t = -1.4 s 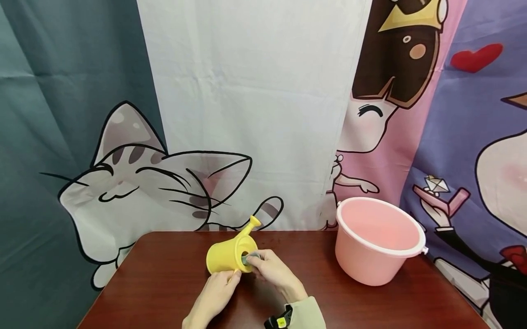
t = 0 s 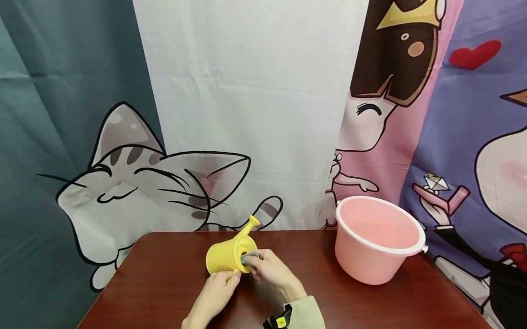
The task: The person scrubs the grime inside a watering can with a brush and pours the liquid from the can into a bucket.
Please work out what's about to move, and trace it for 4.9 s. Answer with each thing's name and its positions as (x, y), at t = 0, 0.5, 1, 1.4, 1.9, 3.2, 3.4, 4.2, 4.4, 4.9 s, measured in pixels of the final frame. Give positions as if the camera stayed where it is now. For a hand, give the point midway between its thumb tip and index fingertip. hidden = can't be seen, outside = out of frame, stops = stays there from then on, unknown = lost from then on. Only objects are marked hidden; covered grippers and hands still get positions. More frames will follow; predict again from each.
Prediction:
right hand: (246, 265) (246, 264) (256, 262) (249, 263) (246, 264) (246, 262) (243, 262) (257, 259) (254, 260) (246, 262)

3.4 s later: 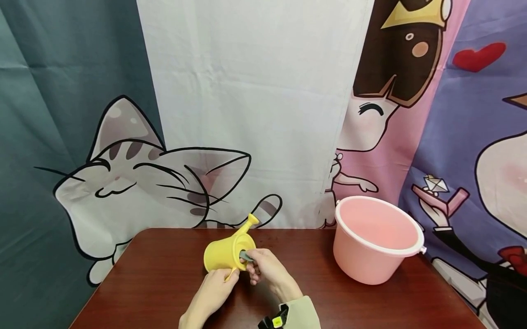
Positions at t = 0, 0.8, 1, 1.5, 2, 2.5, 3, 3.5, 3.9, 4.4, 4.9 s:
right hand: (242, 260) (256, 258) (253, 259) (244, 260) (254, 258) (252, 259) (242, 259) (247, 259) (247, 262) (252, 256) (253, 247)

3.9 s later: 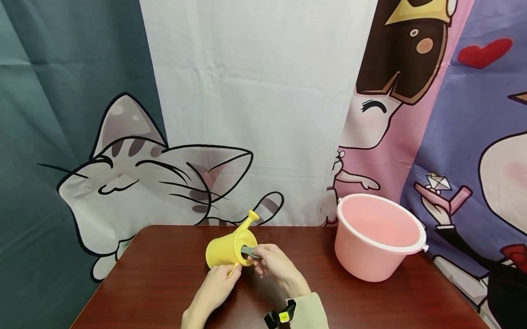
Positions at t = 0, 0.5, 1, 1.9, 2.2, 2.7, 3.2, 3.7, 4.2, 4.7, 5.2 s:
right hand: (250, 259) (254, 253) (255, 244) (247, 251) (251, 255) (242, 255) stops

